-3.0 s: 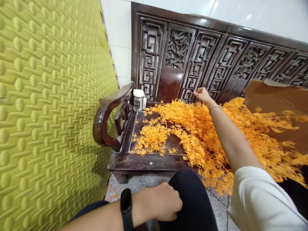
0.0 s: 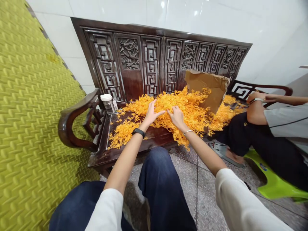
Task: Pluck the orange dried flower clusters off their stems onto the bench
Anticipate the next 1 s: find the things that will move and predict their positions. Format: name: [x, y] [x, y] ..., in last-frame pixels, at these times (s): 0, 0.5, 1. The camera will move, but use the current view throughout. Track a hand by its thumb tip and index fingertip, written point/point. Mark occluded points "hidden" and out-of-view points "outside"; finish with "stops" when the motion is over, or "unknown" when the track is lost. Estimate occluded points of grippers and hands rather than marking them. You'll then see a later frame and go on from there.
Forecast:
large bunch of orange dried flowers: [178, 114] [171, 113] [176, 109]
left hand: [164, 113]/[157, 102] [157, 136]/[154, 129] [157, 137]/[151, 129]
right hand: [168, 110]/[169, 110] [173, 102]/[178, 105] [186, 82]/[187, 88]

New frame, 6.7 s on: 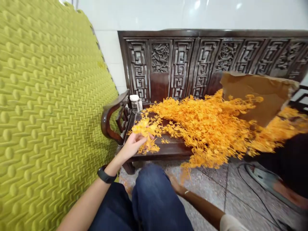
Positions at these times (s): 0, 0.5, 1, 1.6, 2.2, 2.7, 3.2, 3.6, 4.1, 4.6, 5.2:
orange dried flower sprig: [147, 133] [147, 139] [139, 133] [137, 146] [130, 157] [130, 162] [127, 166] [131, 161] [125, 158] [132, 156] [131, 160]
left hand: [150, 137]/[152, 133] [147, 142]/[147, 137] [135, 130]/[136, 124] [132, 136]/[135, 136] [132, 147]/[134, 141] [134, 140]/[133, 146] [132, 149]/[132, 149] [133, 142]/[132, 141] [132, 141]/[127, 139] [136, 139]/[132, 145] [134, 140]/[131, 146]

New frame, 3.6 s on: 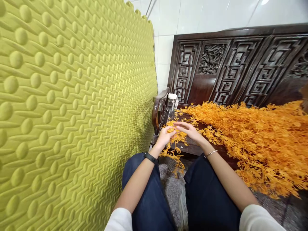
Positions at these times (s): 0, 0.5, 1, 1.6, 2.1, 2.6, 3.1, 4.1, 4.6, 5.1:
orange dried flower sprig: [172, 148] [167, 143] [174, 144] [175, 146] [169, 143] [164, 145] [169, 143] [167, 156] [159, 144] [157, 144]
left hand: [177, 131]/[176, 130] [176, 130]/[171, 127] [180, 129]/[176, 134] [180, 129]/[176, 134] [175, 132]/[174, 131] [179, 137]/[177, 138] [182, 128]/[179, 133] [191, 140]/[184, 144] [170, 126]/[168, 129] unknown
right hand: [177, 128]/[174, 125] [177, 133]/[175, 129] [182, 122]/[183, 124] [195, 114]/[194, 116] [182, 124]/[181, 118] [175, 132]/[175, 130] [180, 122]/[182, 122] [193, 116]/[196, 116] [181, 123]/[182, 119] [174, 124]/[170, 122]

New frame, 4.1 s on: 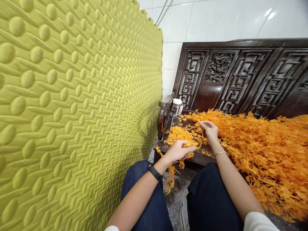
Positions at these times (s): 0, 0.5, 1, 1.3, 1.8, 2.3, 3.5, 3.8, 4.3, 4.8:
orange dried flower sprig: [173, 164] [165, 151] [162, 150] [167, 149] [171, 147] [170, 158] [176, 151] [172, 152] [176, 153] [181, 146]
left hand: [201, 148]/[192, 152] [178, 132]/[175, 135] unknown
right hand: [200, 123]/[203, 123] [187, 129]/[188, 125] [182, 130]/[177, 128] [179, 132]/[181, 133] [183, 127]/[184, 127] [206, 120]/[208, 122] [188, 127]/[186, 130] [185, 130]/[183, 131] [197, 125]/[196, 123] [186, 135]/[182, 133]

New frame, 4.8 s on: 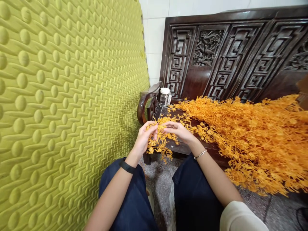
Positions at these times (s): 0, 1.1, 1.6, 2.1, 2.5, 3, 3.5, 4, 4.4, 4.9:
orange dried flower sprig: [160, 141] [168, 138] [170, 139] [167, 143] [164, 146] [162, 145] [159, 151] [156, 154] [155, 149] [160, 150]
left hand: [158, 126]/[156, 126] [162, 125]/[156, 129] [165, 128]/[159, 126] [167, 130]/[164, 131] [164, 130]/[160, 133] [164, 129]/[163, 132] [170, 138]/[167, 139] [173, 142]/[168, 143] [171, 134]/[167, 140] [173, 132]/[170, 140]
right hand: [165, 129]/[163, 127] [186, 114]/[187, 119] [174, 116]/[176, 113] [167, 129]/[168, 129] [191, 113]/[192, 114] [175, 121]/[177, 115] [170, 126]/[163, 132] [169, 139]/[167, 137] [168, 125]/[170, 126] [185, 113]/[184, 115]

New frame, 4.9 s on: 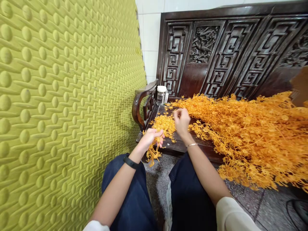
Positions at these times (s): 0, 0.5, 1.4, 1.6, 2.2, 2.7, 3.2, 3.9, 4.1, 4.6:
orange dried flower sprig: [154, 149] [150, 150] [160, 151] [161, 151] [157, 147] [160, 137] [158, 141] [155, 146] [158, 146] [158, 138]
left hand: [167, 131]/[164, 138] [165, 133]/[165, 137] [166, 131]/[164, 138] [167, 131]/[164, 138] [160, 130]/[159, 135] [155, 125]/[158, 127] [156, 125]/[160, 129] [162, 128]/[161, 134] [165, 127]/[165, 133] [157, 125]/[160, 127]
right hand: [179, 111]/[179, 114] [179, 112]/[180, 110] [170, 118]/[171, 119] [172, 118]/[173, 118] [189, 114]/[190, 114] [163, 128]/[163, 127] [155, 132]/[157, 131] [163, 126]/[164, 124] [164, 122]/[165, 121] [179, 112]/[181, 109]

